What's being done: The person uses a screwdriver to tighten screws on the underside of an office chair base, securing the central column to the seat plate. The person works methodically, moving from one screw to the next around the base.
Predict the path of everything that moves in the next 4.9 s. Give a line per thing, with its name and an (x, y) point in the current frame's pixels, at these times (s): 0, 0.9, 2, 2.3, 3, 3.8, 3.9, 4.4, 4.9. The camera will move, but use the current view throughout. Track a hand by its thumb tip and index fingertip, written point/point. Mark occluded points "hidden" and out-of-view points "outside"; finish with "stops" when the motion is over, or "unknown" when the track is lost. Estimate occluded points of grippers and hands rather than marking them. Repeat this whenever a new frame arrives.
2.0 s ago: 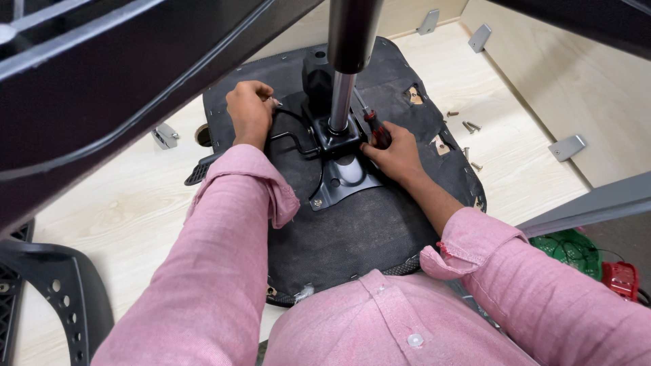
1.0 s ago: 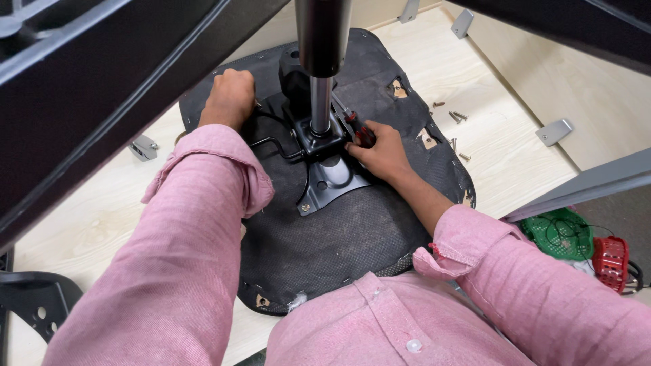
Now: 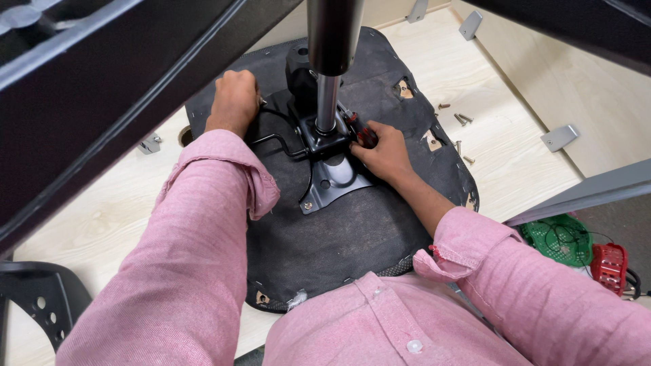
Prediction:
silver screw: (262, 101) (256, 87) (260, 85) (259, 83) (255, 81) (266, 101) (265, 101) (268, 99) (270, 93)
left hand: (255, 96)/(254, 92) (271, 120)/(253, 96) (272, 109)/(244, 90) (273, 110)/(245, 88) (254, 81)/(250, 85) (260, 99)/(262, 91) (262, 97)/(264, 89) (265, 96)/(264, 88) (268, 97)/(277, 86)

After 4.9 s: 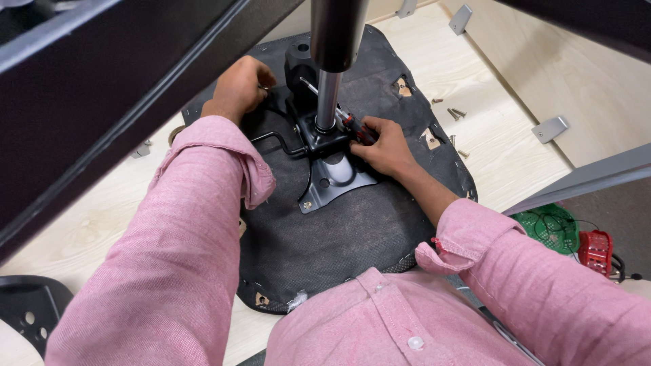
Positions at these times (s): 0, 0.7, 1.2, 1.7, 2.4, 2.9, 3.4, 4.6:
left hand: (262, 93)/(272, 81) (262, 97)/(256, 88) (258, 99)/(263, 92) (260, 98)/(244, 87) (262, 101)/(258, 88) (255, 101)/(262, 96) (260, 104)/(247, 93) (260, 92)/(248, 86)

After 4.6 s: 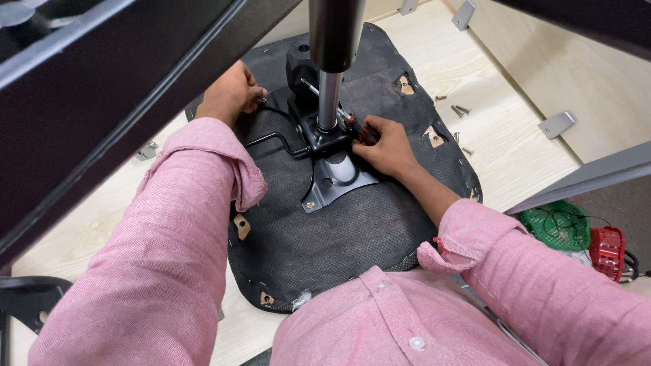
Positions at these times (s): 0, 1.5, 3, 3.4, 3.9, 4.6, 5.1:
red and black screwdriver: (350, 120) (350, 121) (350, 121) (350, 122) (350, 122) (352, 123) (396, 143)
left hand: (264, 92)/(251, 86) (258, 99)/(259, 91) (257, 100)/(263, 95) (263, 93)/(248, 96) (261, 100)/(256, 91) (261, 105)/(259, 82) (298, 126)/(288, 108)
right hand: (355, 145)/(364, 137) (354, 146)/(365, 138) (354, 146)/(362, 136) (355, 146)/(363, 136) (356, 146)/(364, 138) (359, 149)/(364, 138) (405, 167)/(416, 153)

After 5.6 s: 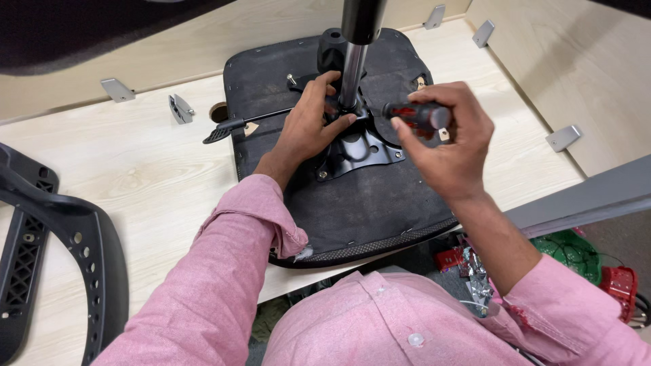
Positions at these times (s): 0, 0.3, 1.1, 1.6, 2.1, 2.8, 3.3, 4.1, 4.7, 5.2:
red and black screwdriver: (407, 113) (396, 116) (342, 102) (299, 100) (321, 107) (327, 108) (325, 122) (277, 78) (276, 71) (277, 63)
black office chair seat with column and wheeled base: (346, 144) (360, 146) (359, 144) (330, 150) (329, 155) (330, 148) (327, 144) (330, 139) stops
left hand: (353, 120)/(338, 78) (351, 116)/(348, 115) (311, 111)/(307, 149) (275, 89)/(283, 95) (275, 17)/(291, 21) outside outside (281, 82)/(267, 67) (286, 136)/(277, 98) (283, 134)/(279, 97)
right hand: (395, 118)/(420, 96) (385, 130)/(406, 96) (333, 120)/(339, 88) (283, 107)/(294, 96) (312, 90)/(312, 105) (316, 95)/(320, 101) (306, 120)/(308, 117) (284, 94)/(290, 65) (290, 82)/(276, 60) (297, 83)/(284, 59)

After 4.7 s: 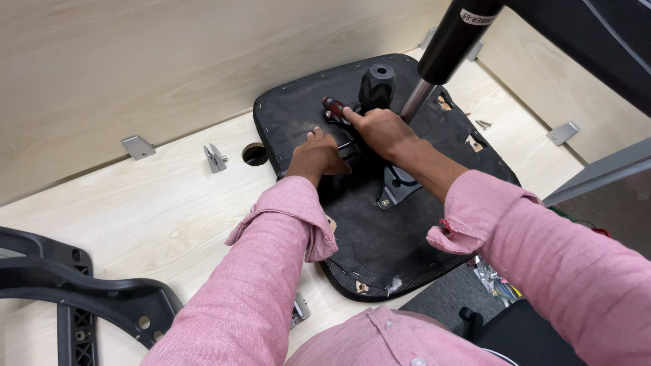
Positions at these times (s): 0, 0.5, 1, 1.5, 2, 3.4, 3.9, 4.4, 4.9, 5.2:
red and black screwdriver: (341, 112) (339, 104) (348, 102) (343, 105) (341, 96) (346, 64) (347, 67) (336, 65) stops
left hand: (350, 174)/(326, 135) (347, 173)/(327, 134) (366, 129)/(332, 109) (360, 123)/(331, 105) (357, 124)/(332, 104) (356, 125)/(337, 109) (354, 128)/(335, 109) (359, 123)/(331, 107) stops
right hand: (358, 121)/(339, 100) (365, 122)/(346, 98) (365, 122)/(358, 98) (362, 121)/(349, 100) (367, 123)/(350, 99) (336, 72)/(339, 63) (343, 67)/(342, 20) (332, 57)/(332, 23) (328, 55)/(329, 18) (324, 60)/(323, 21)

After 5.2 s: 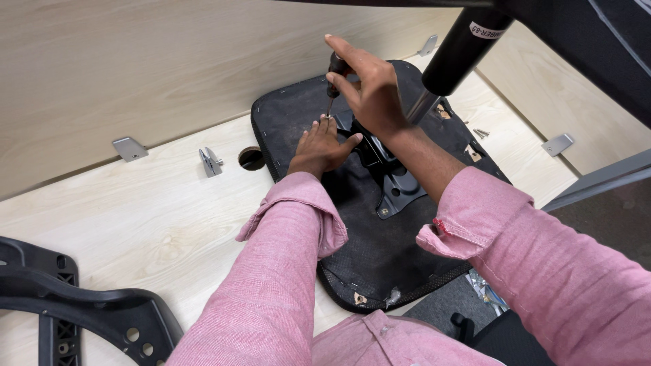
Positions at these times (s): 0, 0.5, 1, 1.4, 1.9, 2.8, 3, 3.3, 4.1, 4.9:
red and black screwdriver: (335, 81) (327, 76) (326, 73) (318, 74) (315, 75) (320, 75) (328, 72) (356, 90) (428, 181) (456, 193)
black office chair seat with column and wheeled base: (384, 180) (384, 180) (384, 180) (384, 180) (384, 180) (384, 180) (384, 180) (384, 180) (408, 185) (442, 194)
left hand: (361, 135)/(330, 117) (361, 136)/(330, 115) (359, 137)/(329, 116) (359, 137)/(330, 117) (358, 136)/(329, 116) (357, 137)/(329, 116) (356, 137)/(328, 116) (341, 134)/(329, 121) (337, 137)/(324, 136) (347, 143)/(329, 153)
right hand: (327, 74)/(328, 35) (322, 66)/(314, 37) (313, 58)/(308, 33) (309, 57)/(295, 24) (306, 58)/(294, 25) (299, 60)/(312, 36) (312, 51)/(333, 38) (352, 83)/(365, 62) (450, 202)/(477, 200) (484, 193)/(485, 171)

